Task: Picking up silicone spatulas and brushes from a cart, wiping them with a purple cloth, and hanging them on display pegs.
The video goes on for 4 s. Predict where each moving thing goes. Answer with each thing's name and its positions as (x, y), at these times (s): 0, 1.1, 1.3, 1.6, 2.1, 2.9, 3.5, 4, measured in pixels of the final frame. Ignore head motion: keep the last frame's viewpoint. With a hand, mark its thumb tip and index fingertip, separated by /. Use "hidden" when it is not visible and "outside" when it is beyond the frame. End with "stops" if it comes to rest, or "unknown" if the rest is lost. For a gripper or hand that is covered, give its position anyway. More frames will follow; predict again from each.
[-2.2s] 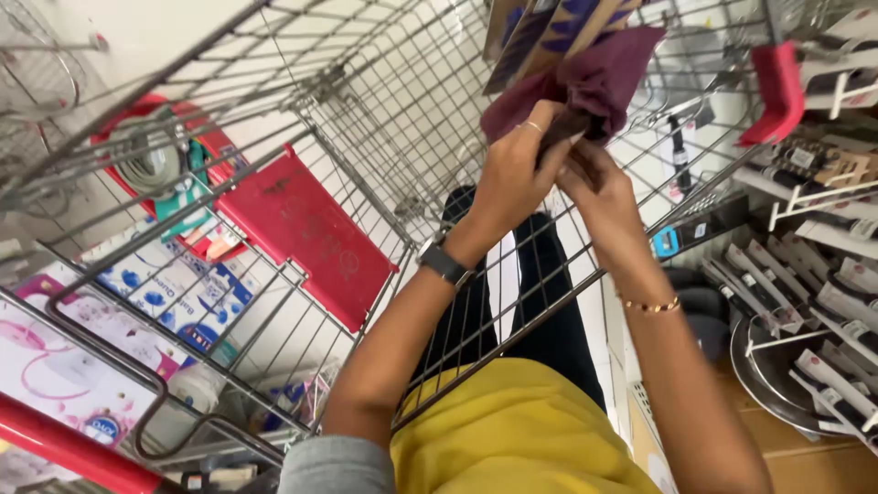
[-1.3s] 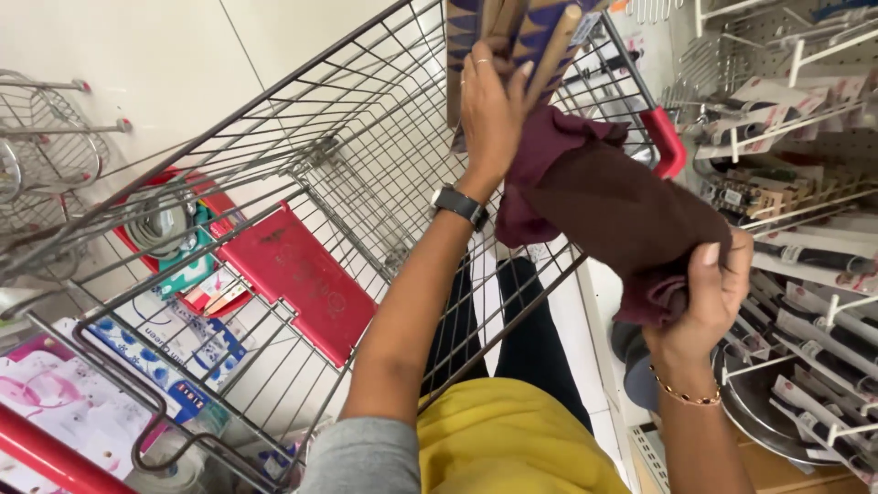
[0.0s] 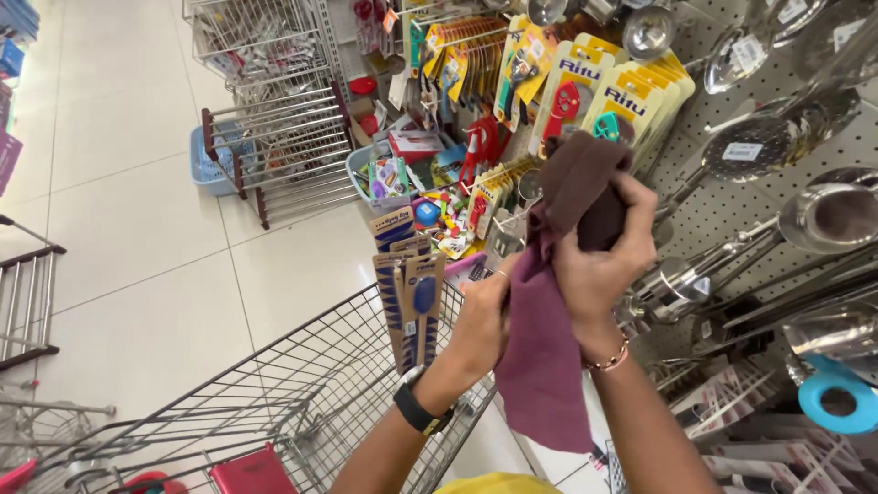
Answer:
purple cloth: (556, 281) (579, 334) (597, 341) (627, 333) (640, 343) (560, 366) (625, 258) (544, 396)
blue silicone spatula on card: hidden (463, 241) (454, 253) (471, 270) (500, 305) (538, 299) (568, 307) (505, 218)
left hand: (517, 294)/(523, 249) (424, 251)/(409, 233) (402, 254)/(382, 230) (427, 278)/(380, 234) (482, 298)/(489, 268) (499, 329)/(510, 302) (526, 338)/(530, 311) (471, 204)/(450, 180)
right hand: (559, 203)/(609, 176) (580, 299)/(611, 272) (582, 314)/(592, 280) (628, 305)/(631, 284) (622, 324)/(642, 314) (568, 293)/(593, 264) (619, 230)/(662, 191) (536, 337)/(534, 327)

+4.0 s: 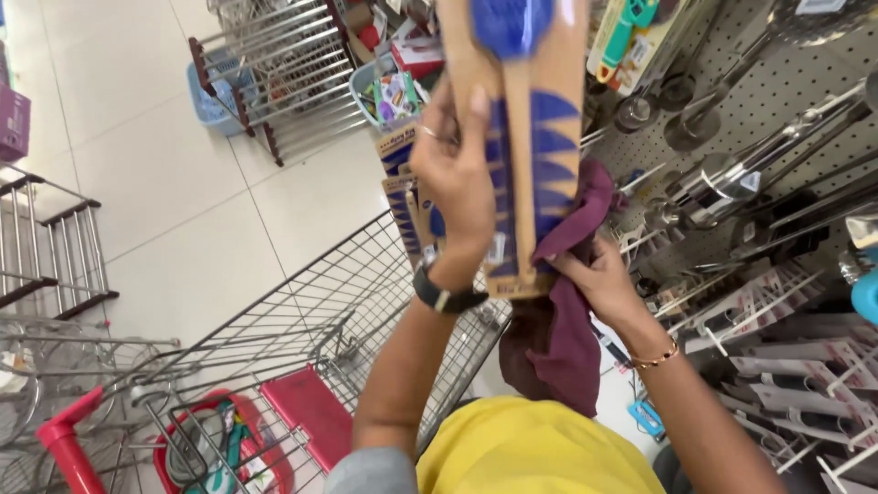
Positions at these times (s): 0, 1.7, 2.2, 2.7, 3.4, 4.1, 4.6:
purple cloth: (565, 309) outside (568, 218) (489, 248) (491, 185) (452, 244) (428, 321)
blue silicone spatula on card: (519, 117) hidden hidden (331, 173) (402, 210) (401, 164) (474, 105)
right hand: (556, 250)/(554, 240) outside (573, 187)/(594, 173) (566, 182)/(571, 183) (496, 171)/(502, 185) (449, 168)/(450, 161) (532, 213)/(542, 158)

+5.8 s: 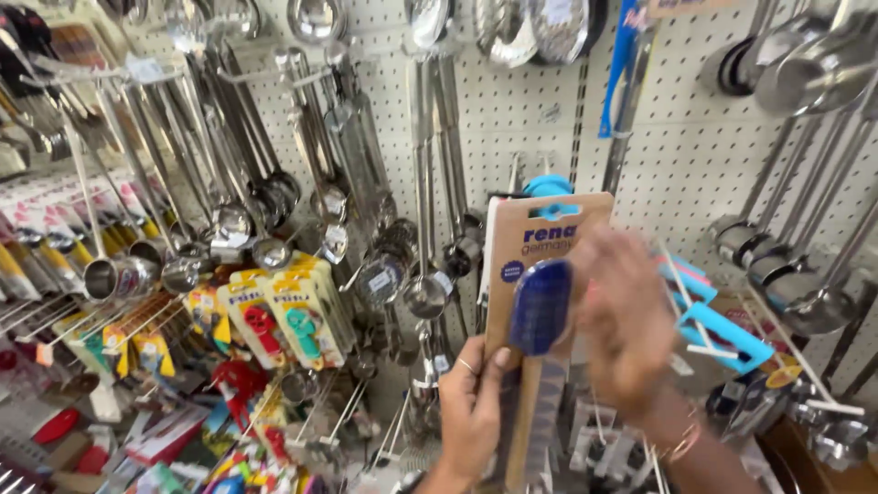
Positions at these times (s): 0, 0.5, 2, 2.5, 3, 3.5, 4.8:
blue silicone spatula on card: (535, 350) (616, 286) outside outside outside outside outside
left hand: (509, 356)/(516, 350) (577, 283)/(584, 274) outside outside outside outside outside
right hand: (589, 293)/(589, 259) (633, 265)/(679, 207) outside outside outside outside outside

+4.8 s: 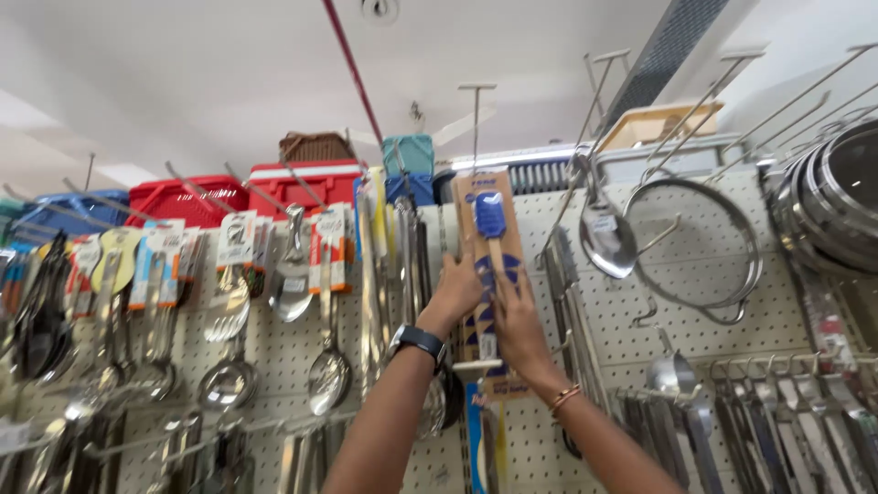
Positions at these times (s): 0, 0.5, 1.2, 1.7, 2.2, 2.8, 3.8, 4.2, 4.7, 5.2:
blue silicone spatula on card: (494, 274) (465, 320) hidden hidden hidden hidden hidden hidden hidden hidden
left hand: (484, 269)/(465, 233) outside unknown
right hand: (491, 290)/(498, 266) outside unknown

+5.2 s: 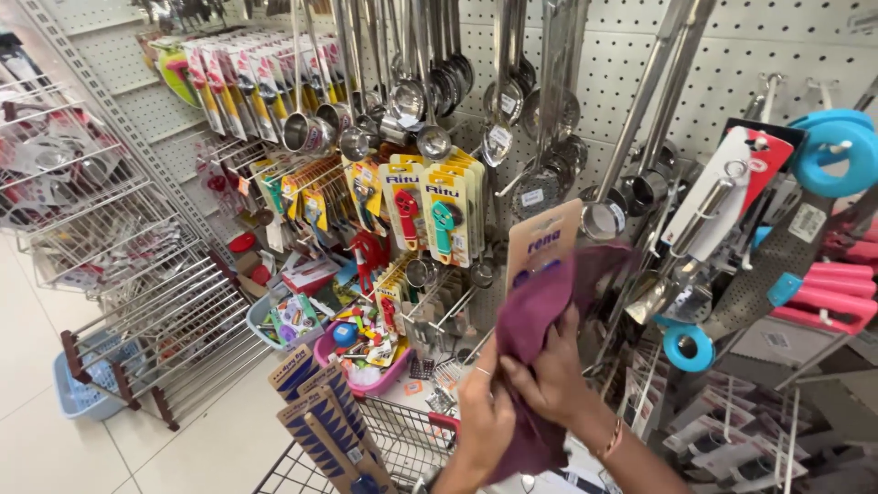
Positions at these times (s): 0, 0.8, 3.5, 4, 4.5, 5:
purple cloth: (542, 343) (539, 404) hidden hidden hidden hidden
blue silicone spatula on card: (535, 281) (521, 308) (291, 332) (840, 121) hidden hidden
left hand: (497, 383)/(498, 334) (491, 344)/(474, 311) (347, 342)/(302, 322) (756, 288)/(751, 195) unknown
right hand: (524, 358)/(520, 335) (503, 402)/(521, 373) unknown

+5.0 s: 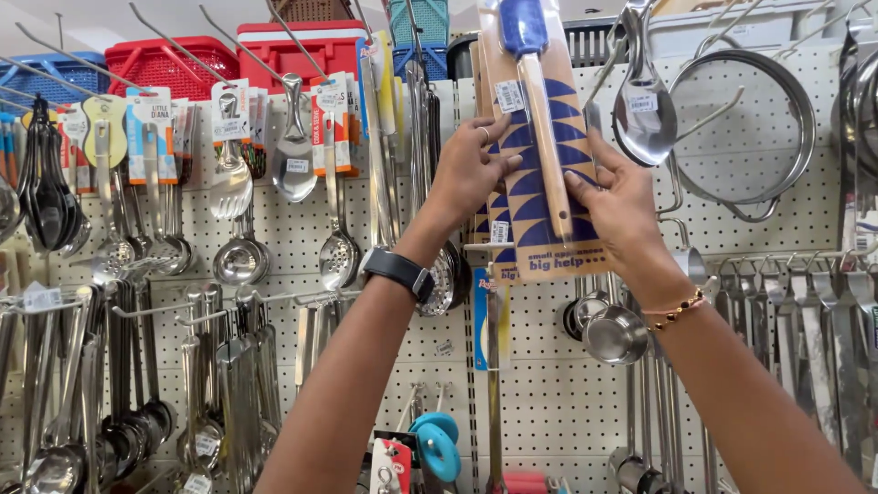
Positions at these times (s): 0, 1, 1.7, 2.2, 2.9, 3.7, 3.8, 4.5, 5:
blue silicone spatula on card: (540, 123) (515, 149) (521, 221) hidden hidden hidden hidden hidden hidden
left hand: (517, 158)/(509, 115) (498, 208)/(492, 152) (464, 261)/(451, 208) outside unknown
right hand: (568, 172)/(590, 130) (538, 209)/(538, 164) (551, 264)/(562, 212) outside unknown

